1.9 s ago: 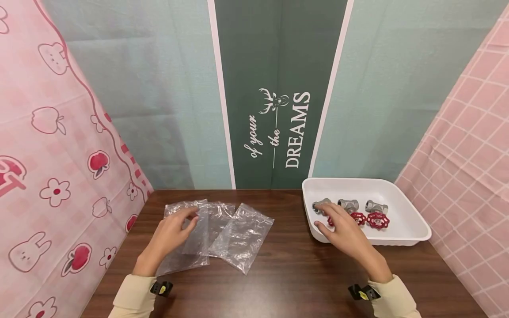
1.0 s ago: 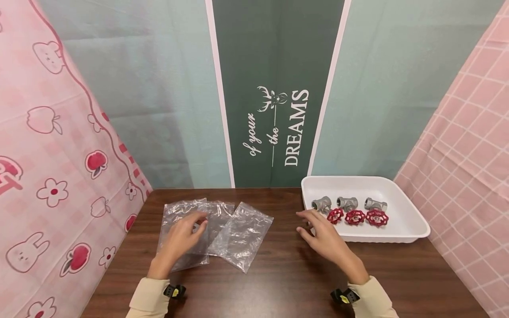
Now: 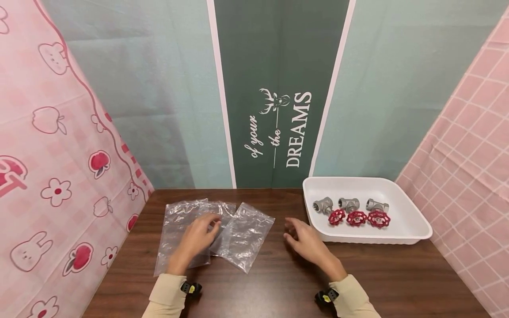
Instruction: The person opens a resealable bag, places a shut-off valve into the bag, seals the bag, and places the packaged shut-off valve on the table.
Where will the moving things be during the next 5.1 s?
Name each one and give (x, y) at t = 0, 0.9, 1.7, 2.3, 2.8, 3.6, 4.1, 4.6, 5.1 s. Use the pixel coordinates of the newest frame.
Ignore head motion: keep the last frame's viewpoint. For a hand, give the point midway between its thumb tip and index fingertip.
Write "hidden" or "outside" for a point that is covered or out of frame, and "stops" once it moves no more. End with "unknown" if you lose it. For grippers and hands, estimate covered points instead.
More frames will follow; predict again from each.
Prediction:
clear resealable plastic bag: (243, 237) (243, 237) (244, 237) (243, 240) (243, 240) (249, 242) (256, 248) stops
left hand: (225, 223) (229, 226) (233, 227) (233, 224) (235, 222) (242, 225) stops
right hand: (291, 230) (283, 228) (279, 227) (277, 226) stops

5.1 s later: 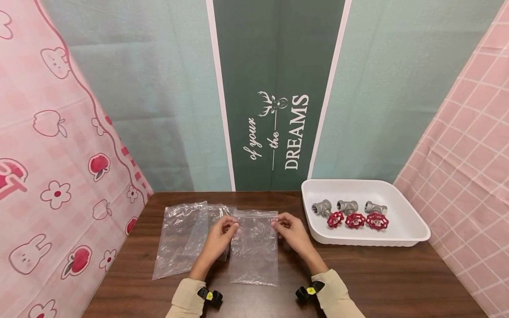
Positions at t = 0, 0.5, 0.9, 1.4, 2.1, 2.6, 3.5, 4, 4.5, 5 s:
clear resealable plastic bag: (254, 247) (258, 238) (255, 232) (254, 235) (253, 237) (251, 241) (245, 247) (245, 249) stops
left hand: (243, 225) (241, 221) (252, 219) (257, 217) (262, 217) (263, 216) (263, 231) (263, 237) stops
right hand: (278, 226) (281, 219) (280, 216) (274, 218) (272, 217) (265, 220) (265, 231) (268, 235) (275, 235) (275, 238)

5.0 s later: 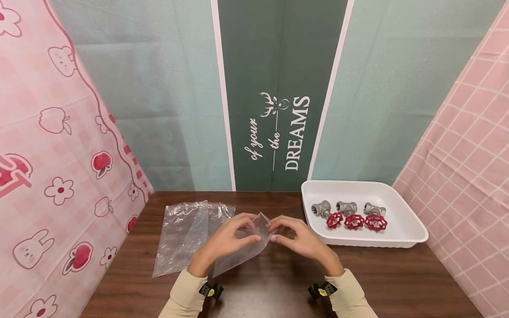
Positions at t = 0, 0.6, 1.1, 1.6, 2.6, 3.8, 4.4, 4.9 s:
right hand: (275, 237) (277, 242) (278, 237) (278, 237) (286, 230) (311, 213) (324, 206) (331, 206)

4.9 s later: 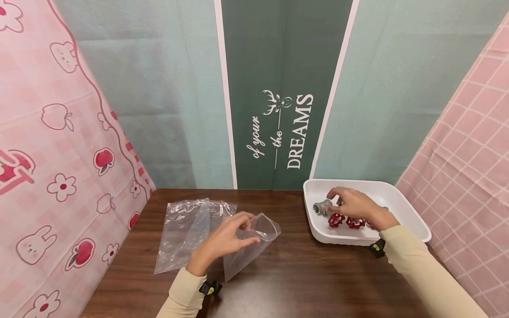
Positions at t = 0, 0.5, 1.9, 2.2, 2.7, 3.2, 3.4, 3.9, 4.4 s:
right hand: (334, 206) (334, 208) (334, 218) stops

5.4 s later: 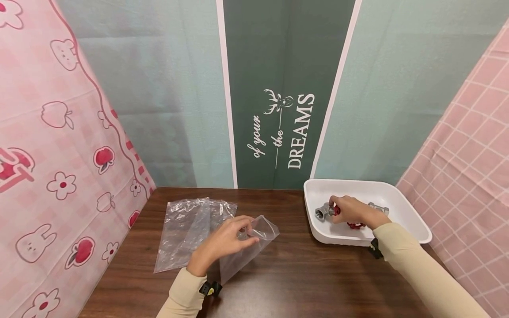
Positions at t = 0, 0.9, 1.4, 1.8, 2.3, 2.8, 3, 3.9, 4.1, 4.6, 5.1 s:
metal shut-off valve with red handwheel: (328, 211) (330, 209) (330, 209) (328, 209) (324, 210) (318, 211) (317, 212) (309, 214) (307, 214) (300, 217) (291, 221)
right hand: (338, 216) (341, 215) (340, 214) (338, 215) (335, 216) (330, 217) (328, 218) (320, 219) (319, 219) (311, 222) (302, 225)

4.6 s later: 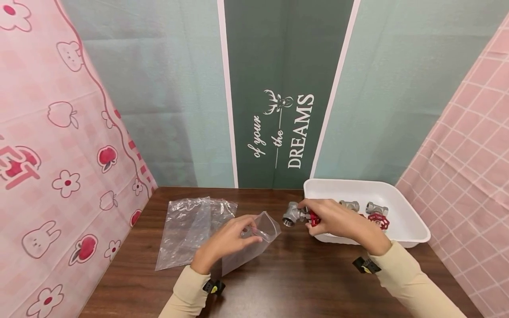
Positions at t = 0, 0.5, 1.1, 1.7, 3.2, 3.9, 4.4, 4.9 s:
metal shut-off valve with red handwheel: (300, 216) (291, 219) (283, 223) (279, 227) (274, 232) (274, 236) (272, 237) (271, 239)
left hand: (263, 240) (263, 239) (263, 239) (264, 241) (266, 245) (266, 247) (268, 249) (269, 251)
right hand: (310, 220) (301, 223) (290, 228) (288, 232) (282, 239) (280, 244) (276, 245) (273, 245)

